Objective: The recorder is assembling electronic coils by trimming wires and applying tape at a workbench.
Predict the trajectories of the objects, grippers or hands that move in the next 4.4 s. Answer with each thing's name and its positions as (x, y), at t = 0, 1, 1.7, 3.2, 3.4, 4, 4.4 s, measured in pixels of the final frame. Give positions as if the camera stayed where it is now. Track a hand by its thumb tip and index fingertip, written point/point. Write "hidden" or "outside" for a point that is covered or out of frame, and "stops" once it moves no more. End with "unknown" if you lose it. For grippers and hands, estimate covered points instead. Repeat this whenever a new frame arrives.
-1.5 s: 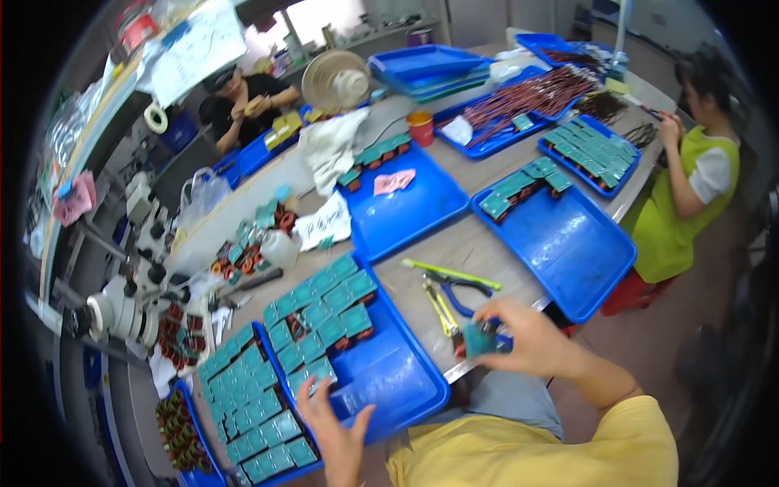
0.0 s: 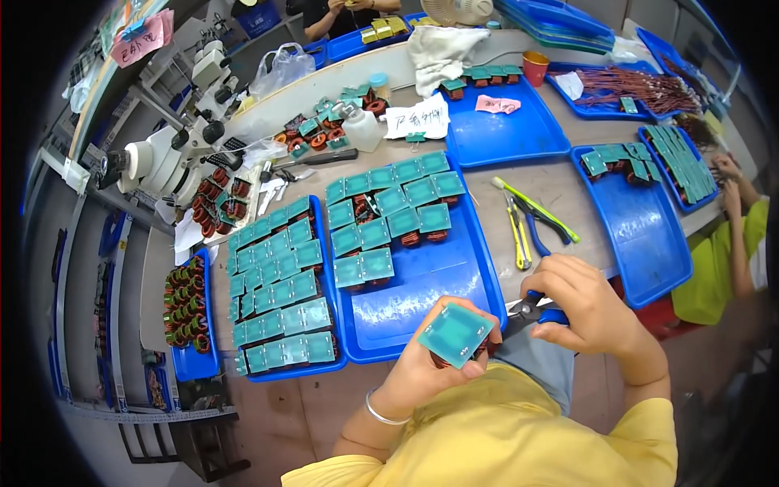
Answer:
blue-handled flush cutters: (537, 313) (538, 322) (557, 335) (534, 349) (536, 352) stops
copper coil with teal base: (456, 336) (472, 323) (479, 334) (468, 334) (470, 340) (477, 348) (479, 347)
left hand: (485, 369)/(479, 306) (496, 356)/(482, 291) (505, 352)/(474, 295) (505, 364)/(473, 295) (508, 369)/(477, 299) (512, 375)/(485, 307) (514, 372)/(488, 307)
right hand: (525, 338)/(535, 290) (526, 351)/(538, 304) (516, 355)/(516, 337) (520, 377)/(543, 328) (521, 380)/(547, 330) (525, 384)/(550, 332) (525, 381)/(554, 336)

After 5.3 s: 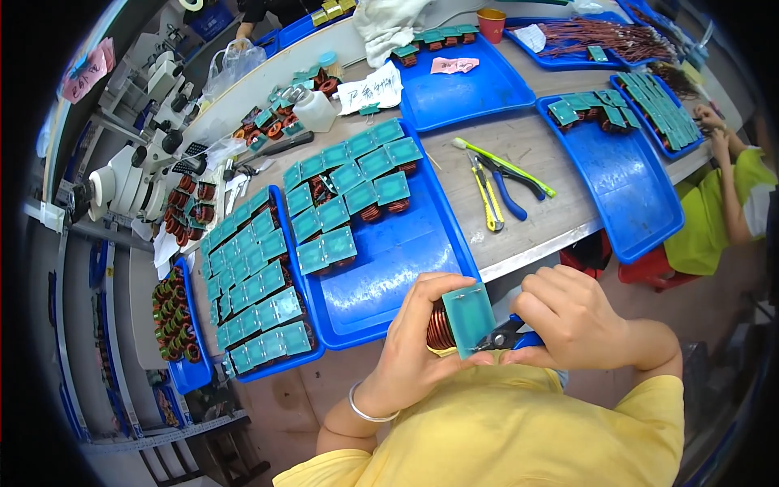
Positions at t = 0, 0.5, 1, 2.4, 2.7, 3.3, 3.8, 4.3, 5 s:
blue-handled flush cutters: (512, 336) (515, 343) (513, 332) (522, 311) (520, 314) (515, 318) (527, 281) hidden hidden
copper coil with teal base: (463, 321) (467, 326) (470, 315) (483, 342) (482, 345) (480, 348) (455, 298) (583, 139) (596, 119)
left hand: (500, 371)/(466, 283) (503, 376)/(471, 288) (496, 353)/(473, 279) (501, 384)/(491, 299) (501, 387)/(492, 303) (502, 387)/(491, 306) (473, 334)/(445, 251) (356, 296)/(338, 253) (244, 176)/(240, 184)
right hand: (498, 366)/(527, 312) (503, 371)/(531, 319) (499, 352)/(529, 314) (506, 337)/(543, 292) (503, 343)/(542, 294) (501, 345)/(539, 299) (498, 328)/(519, 272) (578, 158)/(594, 130) (622, 152)/(625, 132)

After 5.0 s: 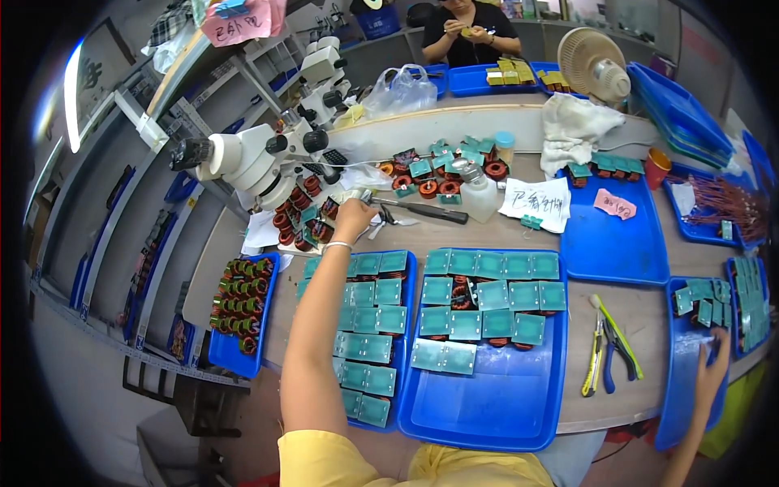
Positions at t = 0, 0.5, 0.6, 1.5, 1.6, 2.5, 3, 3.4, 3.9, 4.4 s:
blue-handled flush cutters: hidden (641, 421) (632, 425) (599, 436) (600, 436) (610, 420) (618, 437) (629, 425) (599, 453) (604, 455)
copper coil with teal base: (528, 330) (528, 330) (528, 330) (528, 330) (528, 330) (527, 326) (528, 349) (549, 422) (542, 451) (539, 458)
small dark metal tool: (382, 213) (379, 210) (373, 207) (448, 74) (446, 67) hidden hidden hidden hidden hidden
left hand: (376, 212)/(368, 217) (384, 222)/(374, 218) (376, 221)/(367, 218) (451, 77)/(451, 79) (450, 77)/(450, 79) (531, 336)/(537, 307) (525, 368)/(532, 336) (548, 450)/(558, 402) (525, 470)/(549, 427) (514, 453)/(544, 427)
right hand: (706, 348)/(718, 332) (635, 411)/(640, 413) (626, 412)/(630, 415) (600, 419)/(607, 422) (599, 420)/(605, 424) (606, 411)/(614, 411) (597, 441)/(616, 414) (627, 435)/(615, 405) (543, 483)/(574, 437) outside/(578, 425)

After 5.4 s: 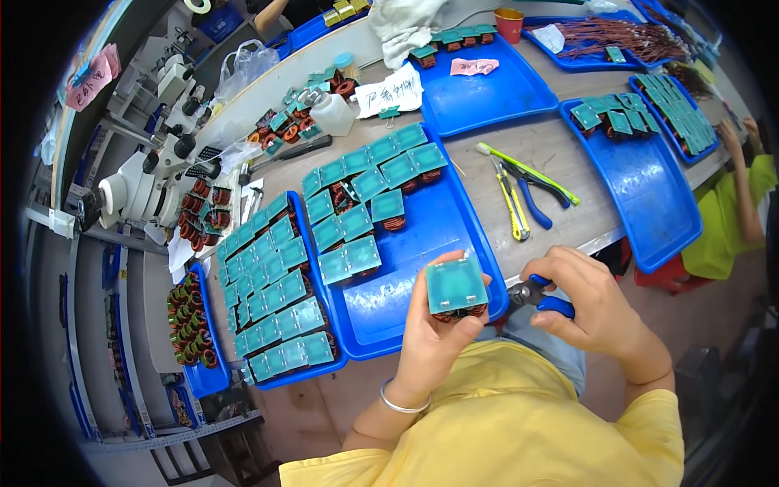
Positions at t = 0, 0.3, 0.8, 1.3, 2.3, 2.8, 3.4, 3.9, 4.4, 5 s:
blue-handled flush cutters: (537, 296) (530, 324) (538, 338) (539, 332) (548, 314) (543, 306) (530, 312) (526, 309) (559, 273) (588, 209)
copper coil with teal base: (456, 287) (459, 309) (465, 326) (468, 324) (490, 350) (488, 335) (494, 338) (491, 334) (458, 296) (568, 212)
left hand: (482, 319)/(458, 254) (510, 345)/(447, 267) (513, 360)/(463, 281) (513, 348)/(475, 278) (529, 370)/(501, 303) (526, 366)/(502, 293) (525, 365)/(504, 294) (521, 360)/(499, 293) (471, 328)/(479, 269) (481, 291)/(452, 233)
right hand: (524, 328)/(533, 277) (521, 354)/(539, 295) (534, 368)/(553, 309) (534, 357)/(550, 304) (541, 342)/(565, 283) (537, 335)/(556, 285) (524, 340)/(550, 286) (520, 335)/(549, 288) (548, 298)/(569, 257) (565, 239)/(577, 195)

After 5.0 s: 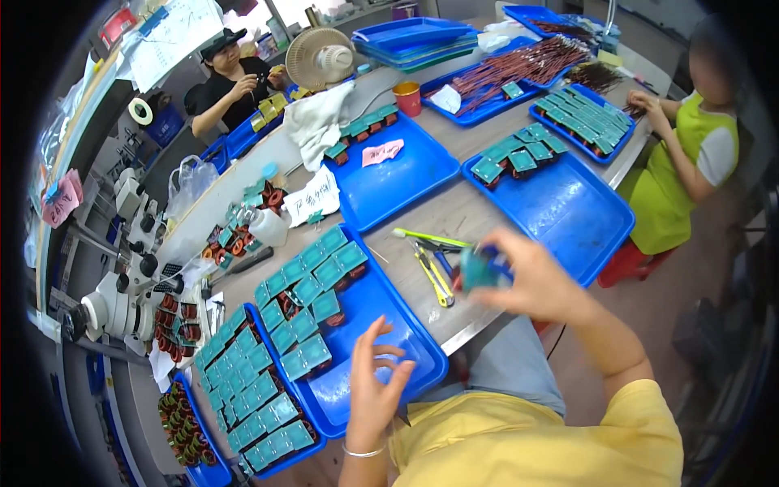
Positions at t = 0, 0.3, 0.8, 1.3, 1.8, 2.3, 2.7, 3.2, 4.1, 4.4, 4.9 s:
blue-handled flush cutters: (493, 263) (523, 185) (512, 182) (589, 444) (598, 482) outside (560, 326) (454, 361) (465, 393) (467, 383) (477, 378)
copper coil with teal base: (478, 270) (518, 186) (501, 181) (511, 181) stops
copper coil with teal base: (315, 353) (315, 347) (318, 363) (362, 350) (366, 358) (357, 349) (358, 370) (371, 378) (386, 405) (391, 393) (417, 387)
left hand: (415, 360)/(380, 318) (342, 356)/(317, 335) (344, 367)/(309, 348) (359, 367)/(359, 334) (359, 376)/(361, 338) (338, 362)/(352, 332) (371, 385)/(372, 335) (414, 401)/(375, 334) (456, 422)/(383, 371) (446, 401)/(391, 357) (459, 397)/(415, 352)
right hand: (477, 297)/(480, 254) (523, 199)/(519, 170) (519, 196)/(515, 168) (682, 415)/(686, 410) unknown

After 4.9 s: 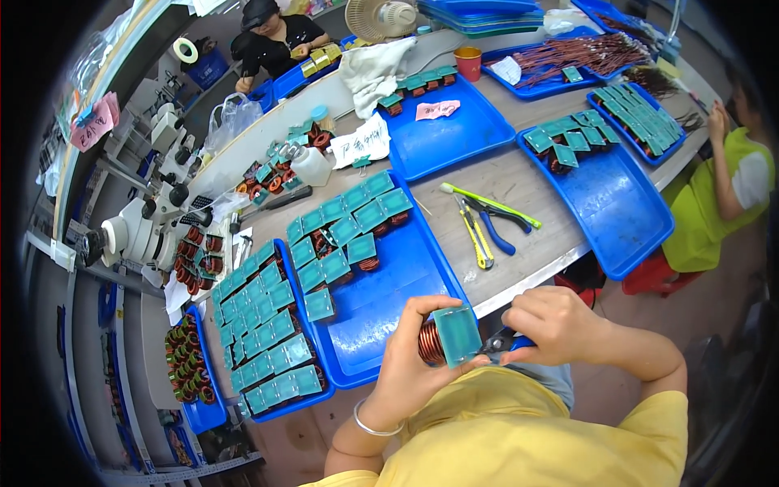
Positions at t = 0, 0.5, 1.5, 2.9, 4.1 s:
blue-handled flush cutters: (508, 342) (517, 331) (494, 327) (494, 351) (526, 291)
copper coil with teal base: (453, 337) (462, 369) (457, 358) (449, 339) (441, 321)
left hand: (488, 359)/(452, 302) (501, 399)/(467, 327) (489, 399)/(457, 319) (483, 374)/(445, 303) (413, 328)/(455, 295)
right hand: (499, 367)/(517, 323) (504, 359)/(531, 307) (483, 358)/(507, 306) (488, 377)/(508, 329) (515, 314)/(530, 279)

